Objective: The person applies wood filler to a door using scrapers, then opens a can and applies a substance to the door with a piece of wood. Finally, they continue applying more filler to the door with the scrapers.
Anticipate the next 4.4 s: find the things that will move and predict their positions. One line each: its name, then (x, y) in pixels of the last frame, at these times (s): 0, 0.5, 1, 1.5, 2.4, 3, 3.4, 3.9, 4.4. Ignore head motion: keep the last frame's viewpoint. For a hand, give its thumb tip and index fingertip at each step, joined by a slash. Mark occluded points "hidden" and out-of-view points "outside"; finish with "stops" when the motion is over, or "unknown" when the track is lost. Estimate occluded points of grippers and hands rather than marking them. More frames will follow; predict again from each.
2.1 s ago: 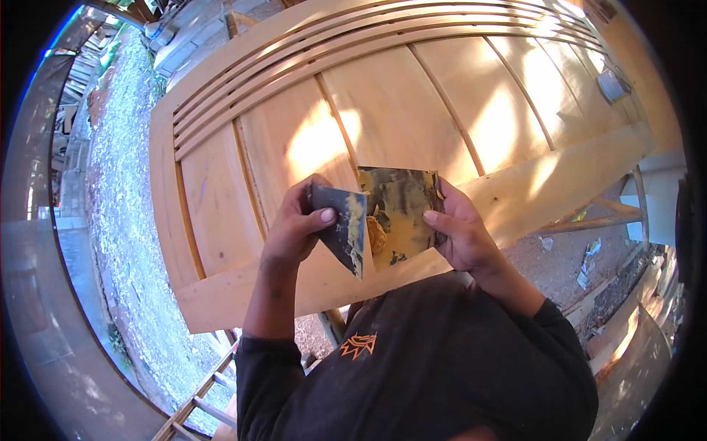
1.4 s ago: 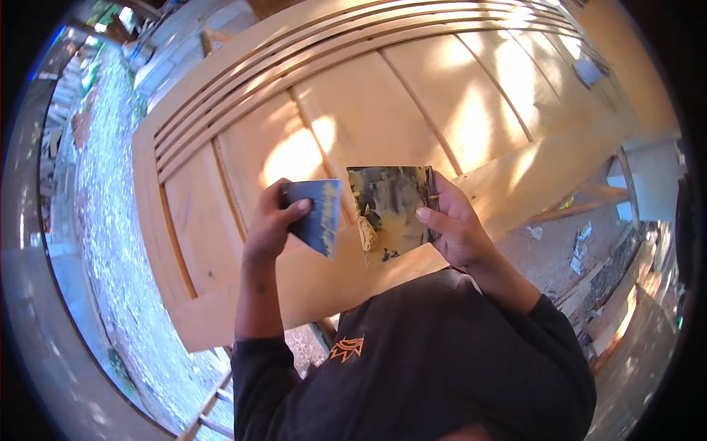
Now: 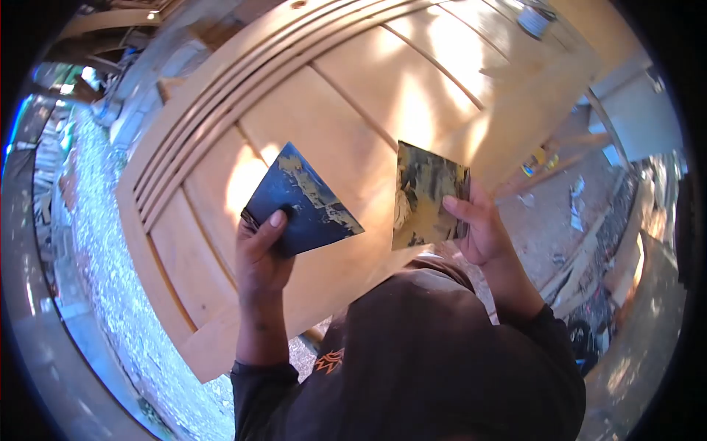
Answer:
dark blue metal scraper: (300, 205) (315, 246) (270, 256) (237, 255) (264, 246) (266, 241) (255, 219) (265, 227) (257, 218)
square scraper covered in yellow filler: (430, 197) (358, 206) (340, 198) (332, 170) (327, 149) (403, 170) (407, 166) stops
left hand: (270, 216)/(274, 186) (314, 258)/(315, 238) (279, 283)/(287, 259) (232, 270)/(243, 241) (268, 264)/(275, 237) (280, 259)/(284, 237) (262, 232)/(276, 214) (279, 244)/(290, 223) (266, 230)/(279, 216)
right hand: (447, 199)/(434, 168) (377, 204)/(358, 175) (351, 201)/(345, 170) (341, 173)/(341, 149) (336, 145)/(331, 128) (409, 168)/(413, 149) (414, 163)/(415, 141) stops

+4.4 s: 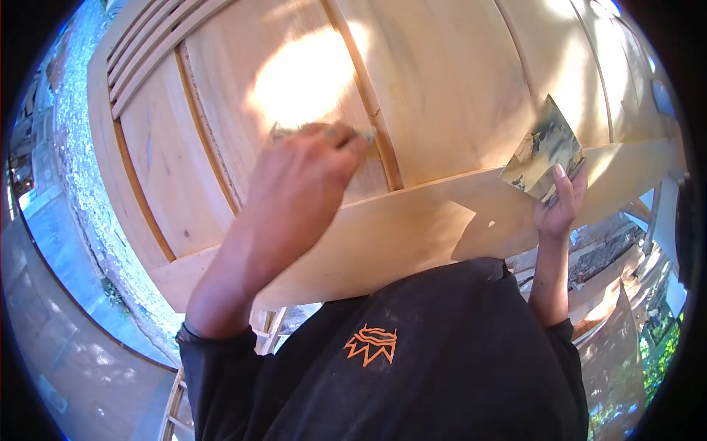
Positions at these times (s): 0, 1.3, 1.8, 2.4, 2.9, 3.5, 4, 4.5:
dark blue metal scraper: (315, 137) (260, 196) (245, 209) (234, 213) (215, 219) (219, 223) (208, 232) (231, 234)
left hand: (328, 165)/(356, 143) (264, 213)/(295, 195) (239, 217)/(269, 204) (231, 224)/(259, 212) (212, 229)/(238, 219) (214, 235)/(231, 227) (208, 242)/(225, 226) (222, 248)/(251, 234)

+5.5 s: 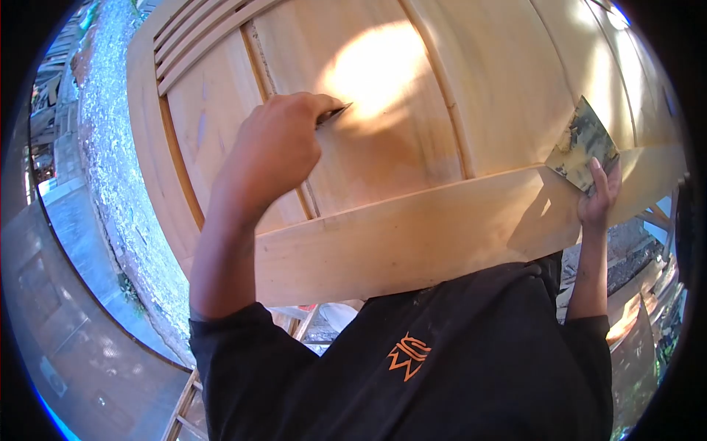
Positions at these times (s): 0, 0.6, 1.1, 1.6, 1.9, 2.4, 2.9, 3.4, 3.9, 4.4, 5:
dark blue metal scraper: (329, 114) (264, 80) (208, 75) (353, 122) (459, 231) (390, 206) (402, 155) (415, 145) (470, 146) (421, 194) (431, 167)
square scraper covered in yellow filler: (582, 146) (582, 150) (582, 149) (552, 145) (525, 136) (528, 150) (521, 140) (519, 139) (519, 132) (521, 133) (561, 129)
left hand: (300, 137)/(333, 111) (231, 106)/(270, 61) (199, 95)/(200, 57) (336, 167)/(335, 91) (435, 252)/(478, 263) (359, 248)/(443, 224) (376, 208)/(459, 177) (409, 197)/(469, 170) (391, 203)/(477, 153) (412, 219)/(441, 164) (406, 187)/(450, 154)
right hand: (596, 161)/(600, 139) (597, 163)/(602, 142) (595, 164)/(603, 143) (575, 161)/(563, 114) (554, 159)/(531, 100) (546, 165)/(554, 124) (538, 155)/(550, 114) (534, 156)/(547, 116) (532, 147)/(546, 111) (536, 154)/(550, 118) (571, 145)/(577, 124)

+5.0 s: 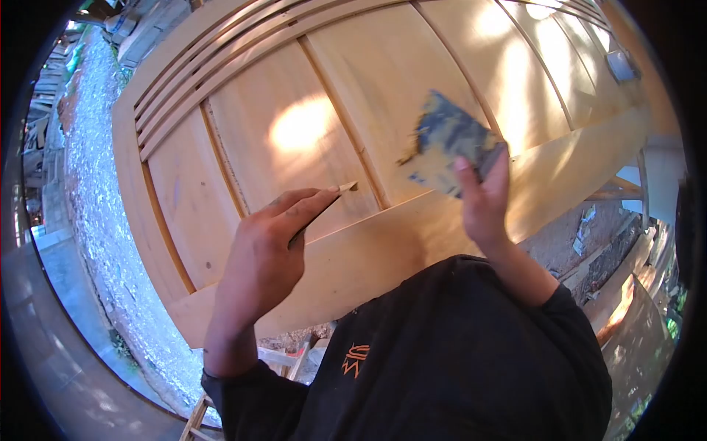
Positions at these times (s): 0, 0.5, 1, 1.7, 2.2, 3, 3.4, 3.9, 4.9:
dark blue metal scraper: (320, 207) (308, 206) (312, 187) (330, 173) (336, 172) (298, 197) (243, 229) (217, 212) (430, 380)
square scraper covered in yellow filler: (451, 146) (515, 158) (514, 156) (514, 157) (513, 156) (515, 156) (517, 157) (514, 157) (557, 176)
left hand: (305, 225)/(332, 195) (314, 233)/(337, 217) (328, 215)/(349, 203) (349, 205)/(361, 195) (350, 216)/(363, 205) (298, 237)/(303, 238) (246, 261)/(258, 257) (208, 228)/(214, 199) (432, 392)/(404, 391)
right hand: (461, 156)/(470, 134) (524, 170)/(537, 151) (527, 162)/(539, 142) (526, 164)/(539, 143) (525, 163)/(538, 142) (523, 163)/(542, 142) (525, 163)/(541, 144) (524, 163)/(531, 141) (575, 181)/(560, 163)

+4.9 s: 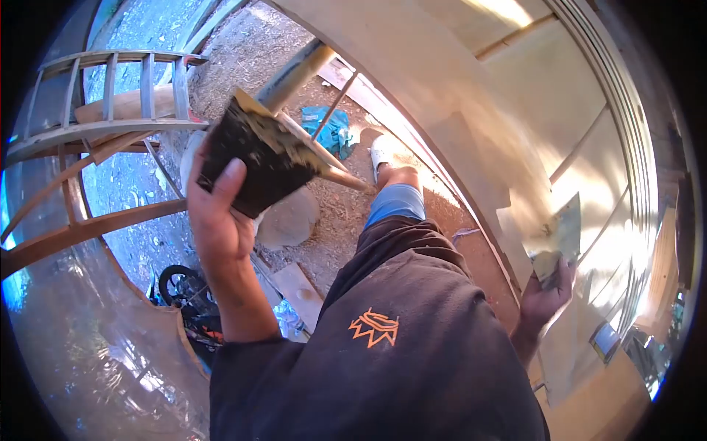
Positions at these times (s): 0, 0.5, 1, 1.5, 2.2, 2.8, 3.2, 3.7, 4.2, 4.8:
dark blue metal scraper: (256, 157) (421, 244) (548, 252) (526, 226) (460, 336) (330, 413) (307, 425) (208, 338) (193, 347) (145, 287)
square scraper covered in yellow filler: (556, 240) (556, 215) (612, 210) (566, 149) (487, 270) (283, 403) (273, 422) (179, 319) (165, 327) (129, 263)
tin can with yellow and white label: (605, 340) (605, 340) (605, 340) (605, 340) (626, 331) (602, 90) (553, 24) (547, 23) stops
flat wooden stick: hidden hidden hidden (624, 348) (636, 330) (624, 95) (562, 14) (572, 9) stops
left hand: (238, 164)/(227, 125) (406, 222)/(423, 216) (574, 212)/(560, 204) (567, 179)/(538, 156) (471, 341)/(443, 314) (302, 431)/(290, 413) (287, 440)/(280, 420) (181, 337)/(186, 324) (168, 343)/(176, 335) (125, 280)/(132, 280)
right hand: (565, 262)/(568, 239) (559, 249)/(575, 207) (600, 248)/(613, 220) (611, 345)/(606, 377) (634, 326)/(639, 343) (618, 96)/(642, 98) (554, 19)/(592, 18) (511, 189)/(547, 166) (512, 182)/(531, 164) (515, 198)/(541, 173)

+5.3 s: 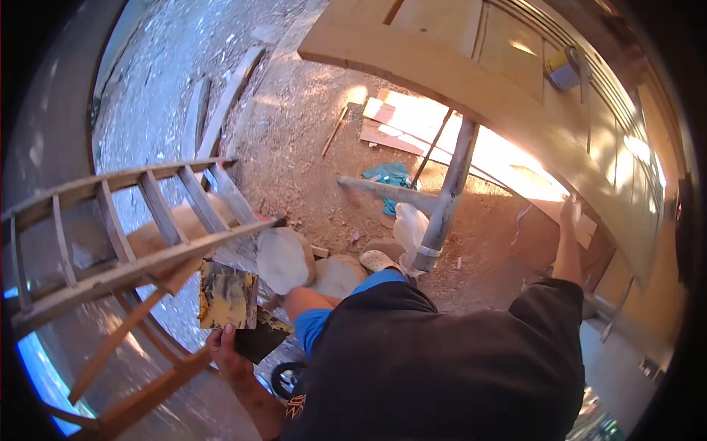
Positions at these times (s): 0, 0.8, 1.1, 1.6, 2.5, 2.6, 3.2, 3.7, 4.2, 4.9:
dark blue metal scraper: (262, 336) (203, 105) (208, 88) (269, 19) outside outside outside (356, 6) (357, 9) outside
square scraper covered in yellow filler: (229, 295) (222, 61) (230, 45) (353, 8) (416, 40) (402, 52) (339, 56) (380, 127) (374, 127) (360, 98)
left hand: (226, 326)/(223, 325) (204, 78)/(199, 87) (212, 64)/(212, 68) (268, 12)/outside outside outside outside outside/(374, 1) outside/(370, 3) outside
right hand: (572, 193)/(575, 197) (246, 81)/(256, 73) (233, 56)/(236, 56) (366, 11)/(374, 7) (417, 44)/(431, 52) (401, 53)/(414, 63) (330, 53)/(344, 68) (375, 132)/(389, 142) (370, 129)/(383, 137) (352, 97)/(368, 104)

